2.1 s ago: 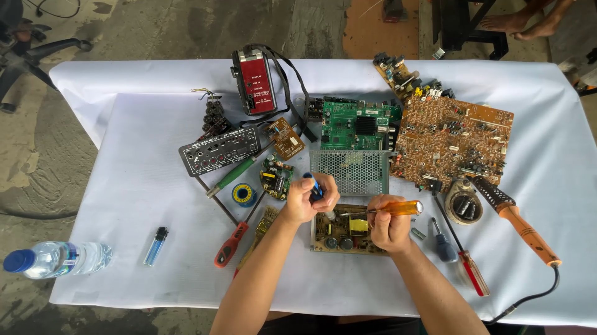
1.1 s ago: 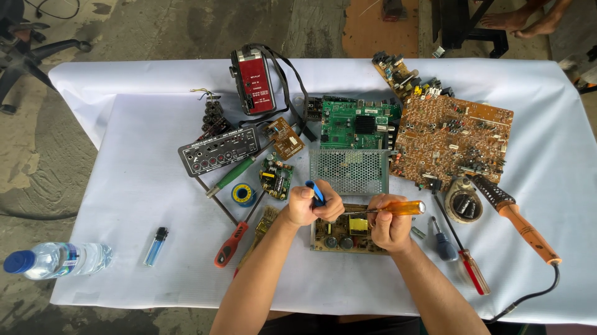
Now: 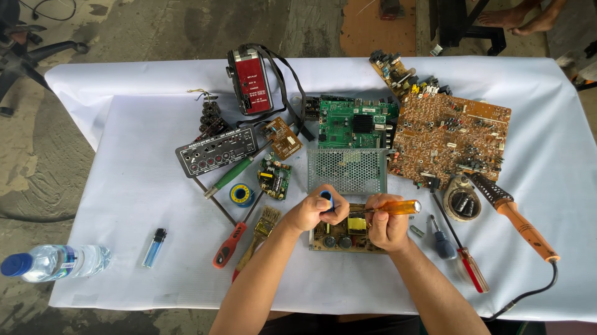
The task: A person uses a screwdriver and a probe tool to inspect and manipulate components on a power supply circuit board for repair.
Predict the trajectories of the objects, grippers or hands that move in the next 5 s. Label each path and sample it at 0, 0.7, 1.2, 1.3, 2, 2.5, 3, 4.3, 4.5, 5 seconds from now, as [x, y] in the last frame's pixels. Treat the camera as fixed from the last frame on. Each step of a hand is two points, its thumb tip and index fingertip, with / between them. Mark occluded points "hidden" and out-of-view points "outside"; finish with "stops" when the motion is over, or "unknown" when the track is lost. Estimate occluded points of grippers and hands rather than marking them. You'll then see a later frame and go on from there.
blue-handled screwdriver: [327, 202] [312, 191] [308, 188] [311, 189] [307, 186] [318, 191] [317, 193] [323, 197] [327, 198] [330, 198]
left hand: [331, 202]/[326, 220] [292, 179]/[324, 209] [288, 172]/[325, 204] [291, 173]/[328, 205] [283, 166]/[331, 200] [297, 172]/[343, 209] [295, 175]/[342, 210] [301, 175]/[347, 214] [305, 178]/[349, 216] [311, 185]/[349, 219]

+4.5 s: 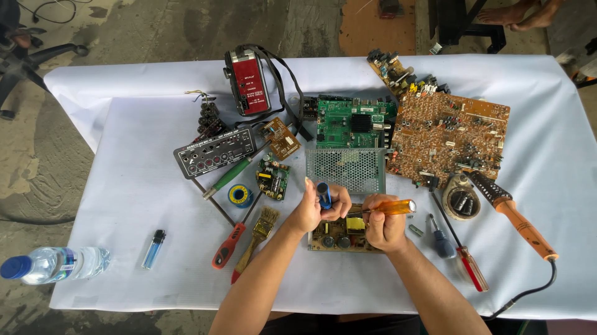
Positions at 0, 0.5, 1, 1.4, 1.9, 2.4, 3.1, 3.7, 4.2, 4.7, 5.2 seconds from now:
blue-handled screwdriver: [325, 198] [328, 198] [305, 191] [312, 194] [316, 195] [320, 196] [316, 198] [314, 196] [318, 195] [322, 199] [320, 201]
left hand: [303, 179]/[348, 216] [309, 185]/[347, 219] [273, 176]/[313, 210] [286, 180]/[319, 214] [294, 183]/[322, 215] [306, 186]/[326, 215] [311, 193]/[320, 215] [294, 188]/[328, 214] [302, 186]/[331, 216] [304, 185]/[336, 222] [297, 184]/[335, 223]
right hand: [380, 212]/[371, 207] [377, 211]/[367, 206] [370, 210]/[360, 203] [373, 208]/[363, 200] [373, 209]/[366, 203] [375, 209]/[366, 204] [376, 211]/[367, 206] [373, 212]/[366, 207] [372, 211]/[365, 206] [393, 217]/[378, 212] [380, 216]/[370, 211]

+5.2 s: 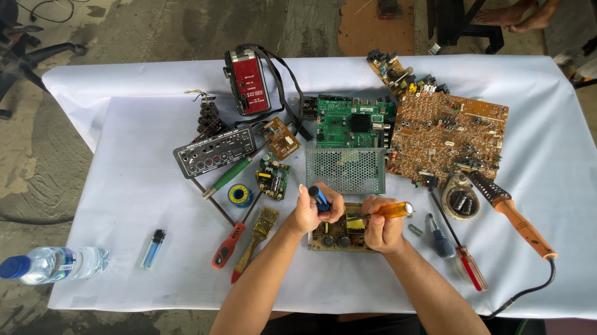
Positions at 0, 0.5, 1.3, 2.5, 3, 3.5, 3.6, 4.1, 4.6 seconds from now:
blue-handled screwdriver: [320, 200] [326, 203] [326, 201] [328, 204] [331, 205] [324, 199] stops
left hand: [297, 183]/[335, 223] [308, 190]/[338, 227] [307, 185]/[340, 225] [308, 187]/[340, 229] [313, 190]/[343, 231] [304, 183]/[338, 225] [305, 185]/[339, 225] [309, 187]/[338, 226] [308, 189]/[338, 225]

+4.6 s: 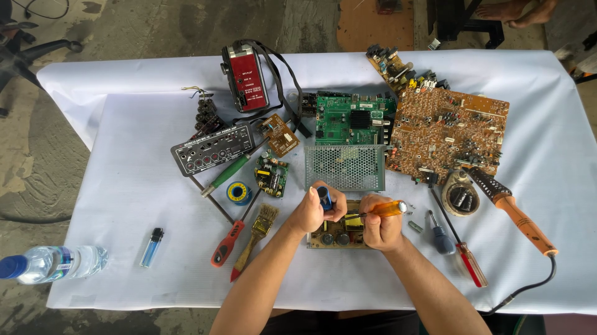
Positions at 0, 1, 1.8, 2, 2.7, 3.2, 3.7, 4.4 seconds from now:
blue-handled screwdriver: [326, 200] [321, 199] [325, 204] [323, 203] [336, 208] [326, 202] [315, 197] [305, 184]
orange-handled screwdriver: [382, 210] [399, 208] [395, 208] [395, 208] [394, 208] [395, 208] [391, 207] [376, 200]
left hand: [308, 187]/[337, 223] [294, 190]/[335, 221] [306, 197]/[339, 227] [300, 196]/[337, 225] [327, 204]/[343, 229] [325, 198]/[329, 223] [305, 193]/[323, 216] [300, 178]/[325, 196]
right hand: [375, 214]/[365, 209] [394, 213]/[381, 206] [391, 212]/[378, 206] [391, 213]/[378, 206] [389, 212]/[377, 205] [389, 213]/[377, 206] [385, 211]/[374, 206] [364, 205]/[373, 179]

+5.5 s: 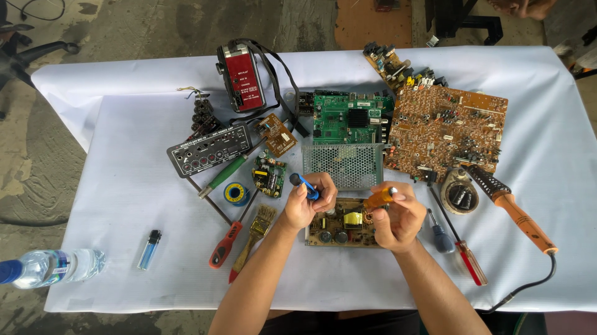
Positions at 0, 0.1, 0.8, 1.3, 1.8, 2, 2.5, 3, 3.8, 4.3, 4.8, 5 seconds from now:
blue-handled screwdriver: [308, 190] [309, 190] [307, 195] [312, 199] [314, 196] [319, 197] [319, 195] [318, 197] [315, 199] [319, 203] [319, 199] [319, 198]
left hand: [302, 184]/[331, 200] [305, 184]/[332, 201] [293, 193]/[322, 216] [302, 196]/[329, 220] [298, 187]/[333, 215] [315, 196]/[338, 216] [300, 183]/[339, 215] [316, 191]/[331, 217] [309, 194]/[329, 220] [314, 200]/[334, 224] [311, 193]/[337, 219] [308, 192]/[338, 218]
right hand: [381, 206]/[397, 196] [383, 203]/[392, 194] [377, 201]/[408, 188] [380, 210]/[411, 196] [366, 216]/[386, 203] [364, 212]/[382, 198] [381, 210]/[393, 201] [379, 212]/[389, 198] [368, 216]/[383, 200] [366, 210]/[384, 195] [371, 211]/[387, 199] [377, 212]/[387, 197]

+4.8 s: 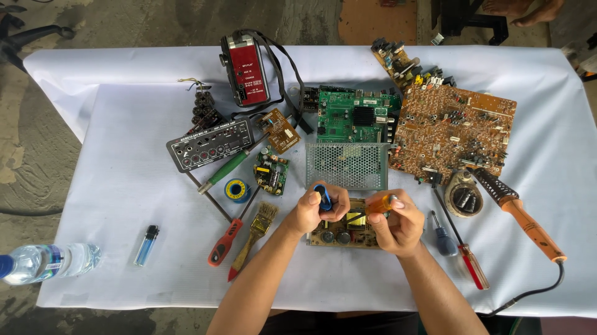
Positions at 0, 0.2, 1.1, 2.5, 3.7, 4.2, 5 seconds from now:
left hand: [317, 193]/[341, 219] [314, 191]/[343, 219] [307, 186]/[337, 215] [301, 180]/[336, 215] [302, 180]/[337, 215] [302, 180]/[338, 215] [327, 194]/[343, 223]

